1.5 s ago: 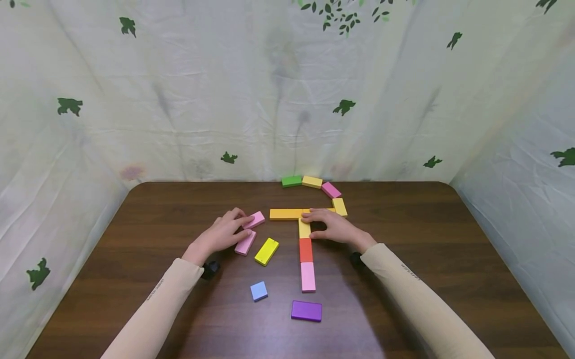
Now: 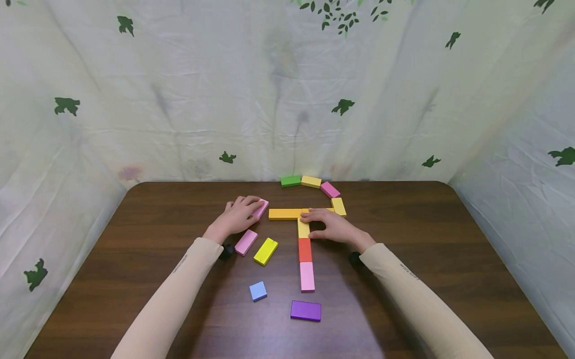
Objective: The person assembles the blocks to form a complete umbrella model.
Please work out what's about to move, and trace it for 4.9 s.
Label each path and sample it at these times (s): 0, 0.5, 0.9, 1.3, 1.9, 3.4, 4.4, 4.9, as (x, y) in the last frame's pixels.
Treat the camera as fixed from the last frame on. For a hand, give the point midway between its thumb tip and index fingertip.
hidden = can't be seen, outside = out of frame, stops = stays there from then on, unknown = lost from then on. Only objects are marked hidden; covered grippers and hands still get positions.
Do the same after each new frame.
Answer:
light pink rectangular block: (261, 209) (261, 208) (266, 201) (271, 196) (273, 192) stops
left hand: (253, 210) (250, 216) (255, 207) (259, 202) (262, 198) (254, 204) (239, 243) (241, 243)

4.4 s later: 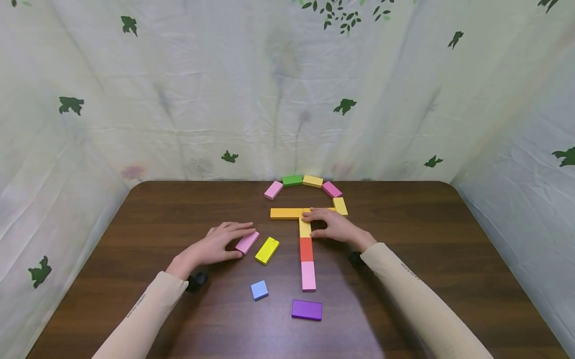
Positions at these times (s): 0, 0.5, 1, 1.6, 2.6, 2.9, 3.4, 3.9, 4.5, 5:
light pink rectangular block: (247, 242) (247, 241) (247, 234) (253, 220) (263, 207) stops
left hand: (241, 242) (242, 242) (242, 234) (248, 221) (260, 207) stops

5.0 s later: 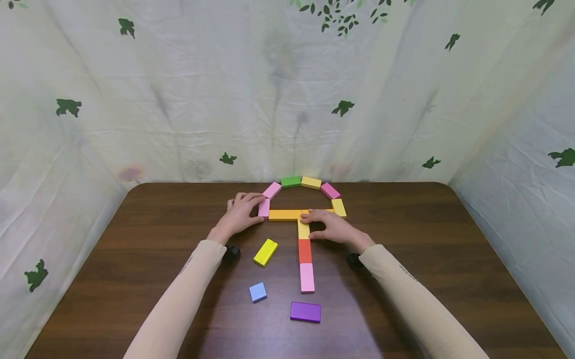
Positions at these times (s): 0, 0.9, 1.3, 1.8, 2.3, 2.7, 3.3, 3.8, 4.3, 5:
left hand: (257, 208) (261, 251) (275, 278) (292, 310) (294, 321) (290, 320) (298, 319) (298, 314) (297, 312) (275, 289)

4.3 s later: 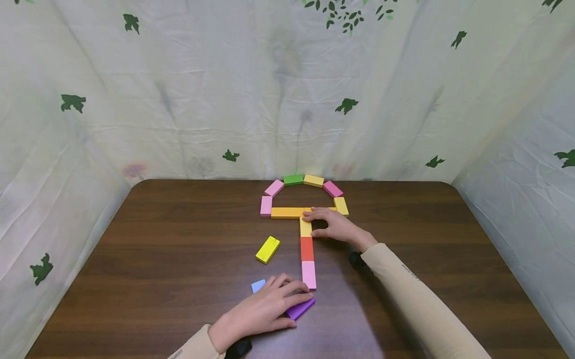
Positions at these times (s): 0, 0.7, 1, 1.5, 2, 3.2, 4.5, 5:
blue square block: (259, 286) (259, 286) (259, 286) (259, 286) (258, 285) (249, 272) stops
bright yellow rectangular block: (268, 249) (268, 249) (268, 249) (268, 249) (268, 249) (268, 250) (271, 279) (268, 296)
left hand: (298, 309) (277, 286) (263, 276) (259, 282) (253, 284) (262, 254) (268, 280) (263, 300)

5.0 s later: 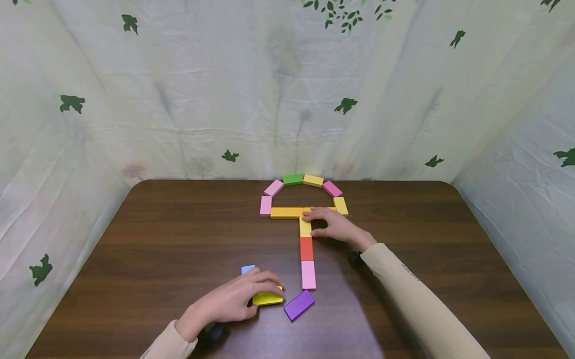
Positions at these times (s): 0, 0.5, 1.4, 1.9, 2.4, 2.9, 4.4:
bright yellow rectangular block: (268, 296) (267, 306) (273, 311) (273, 311) (268, 305) stops
left hand: (262, 300) (262, 306) (283, 316) (280, 314) (266, 307) (265, 306) (245, 281)

